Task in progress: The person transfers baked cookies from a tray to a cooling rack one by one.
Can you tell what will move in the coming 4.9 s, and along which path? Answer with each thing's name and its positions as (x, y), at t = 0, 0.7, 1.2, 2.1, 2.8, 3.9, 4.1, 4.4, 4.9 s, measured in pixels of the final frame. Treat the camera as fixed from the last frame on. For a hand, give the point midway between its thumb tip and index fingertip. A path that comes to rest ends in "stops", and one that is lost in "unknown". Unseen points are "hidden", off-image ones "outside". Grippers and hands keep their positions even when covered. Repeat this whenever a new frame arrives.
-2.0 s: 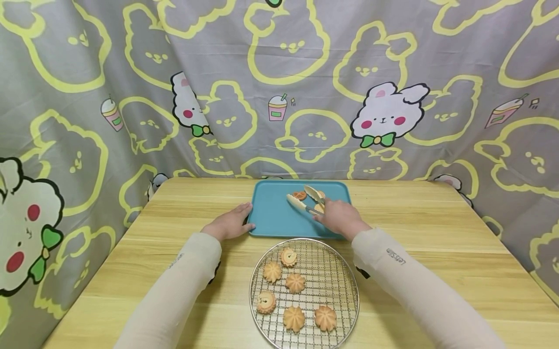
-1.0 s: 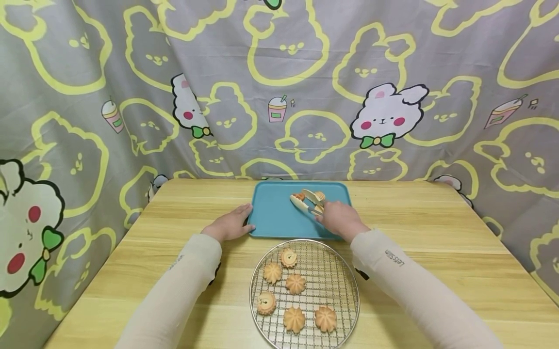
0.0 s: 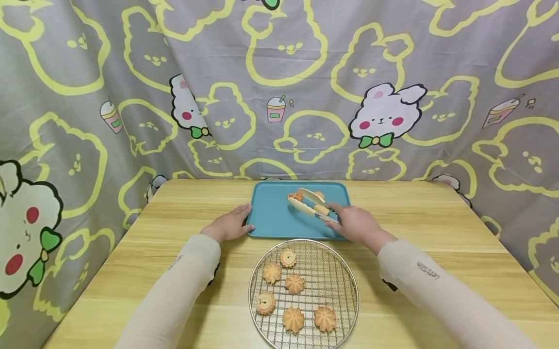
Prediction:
metal tongs with cream tips: (321, 210) (332, 224) (343, 234) (362, 256) (367, 272) (368, 274) (366, 271) (363, 266) (359, 253)
pretzel-shaped cookie: (296, 196) (296, 212) (303, 228) (319, 256) (323, 279) (322, 287) stops
right hand: (329, 214) (339, 228) (351, 239) (372, 259) (378, 273) (376, 274) (374, 270) (371, 265) (367, 254)

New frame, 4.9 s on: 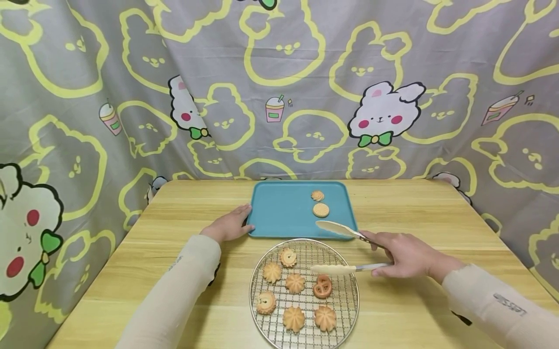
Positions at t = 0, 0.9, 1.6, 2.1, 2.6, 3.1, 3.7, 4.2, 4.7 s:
metal tongs with cream tips: (359, 252) (349, 229) (348, 224) (346, 224) (345, 224) (349, 219) (351, 222) (351, 233) (352, 247)
round pale patterned cookie: (321, 209) (321, 209) (321, 209) (321, 209) (321, 209) (322, 202) (320, 205) (316, 219) (312, 234)
right hand: (367, 253) (357, 232) (354, 226) (353, 227) (353, 227) (356, 222) (360, 227) (359, 238) (359, 250)

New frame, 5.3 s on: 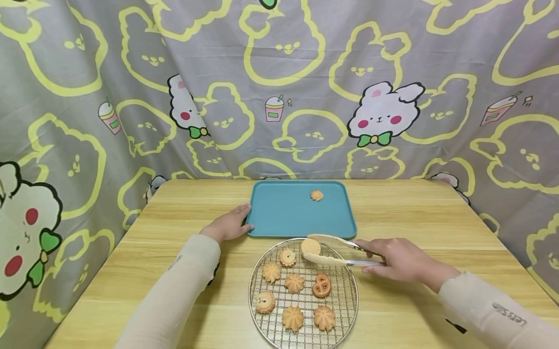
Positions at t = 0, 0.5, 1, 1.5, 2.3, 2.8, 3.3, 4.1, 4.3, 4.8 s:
metal tongs with cream tips: (353, 255) (354, 259) (354, 260) (354, 257) (347, 249) (341, 233) (340, 218) (338, 209) stops
right hand: (360, 258) (360, 261) (360, 262) (360, 259) (352, 249) (347, 234) (347, 221) (343, 211) stops

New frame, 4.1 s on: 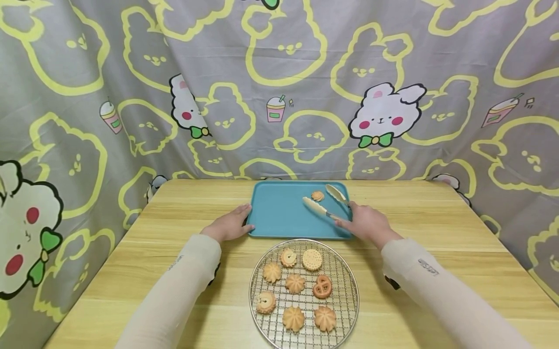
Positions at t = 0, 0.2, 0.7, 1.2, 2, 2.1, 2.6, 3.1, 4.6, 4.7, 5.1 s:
metal tongs with cream tips: (339, 209) (339, 209) (337, 210) (338, 210) (349, 214) (350, 215) (356, 225) (363, 239) (378, 263) stops
small flower-shaped cookie: (317, 196) (317, 196) (317, 196) (318, 195) (325, 196) (326, 197) (327, 207) (326, 221) (333, 258) (333, 259) (334, 263)
right hand: (344, 212) (344, 212) (342, 213) (343, 213) (355, 219) (357, 220) (363, 230) (371, 243) (391, 268) stops

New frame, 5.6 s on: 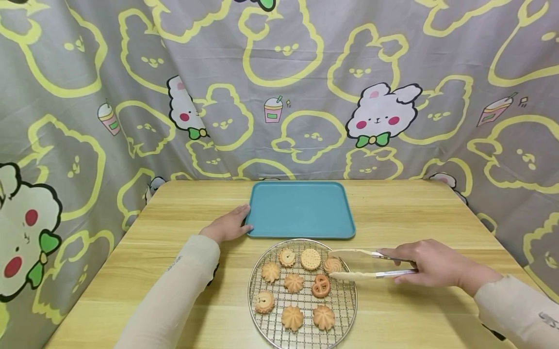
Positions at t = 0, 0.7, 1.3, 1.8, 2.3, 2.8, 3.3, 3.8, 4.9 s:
metal tongs with cream tips: (376, 265) (369, 257) (358, 245) (357, 231) (362, 218) (371, 209) (378, 207) (382, 206) hidden
right hand: (388, 268) (379, 259) (365, 247) (364, 234) (370, 221) (379, 215) (385, 212) (388, 213) unknown

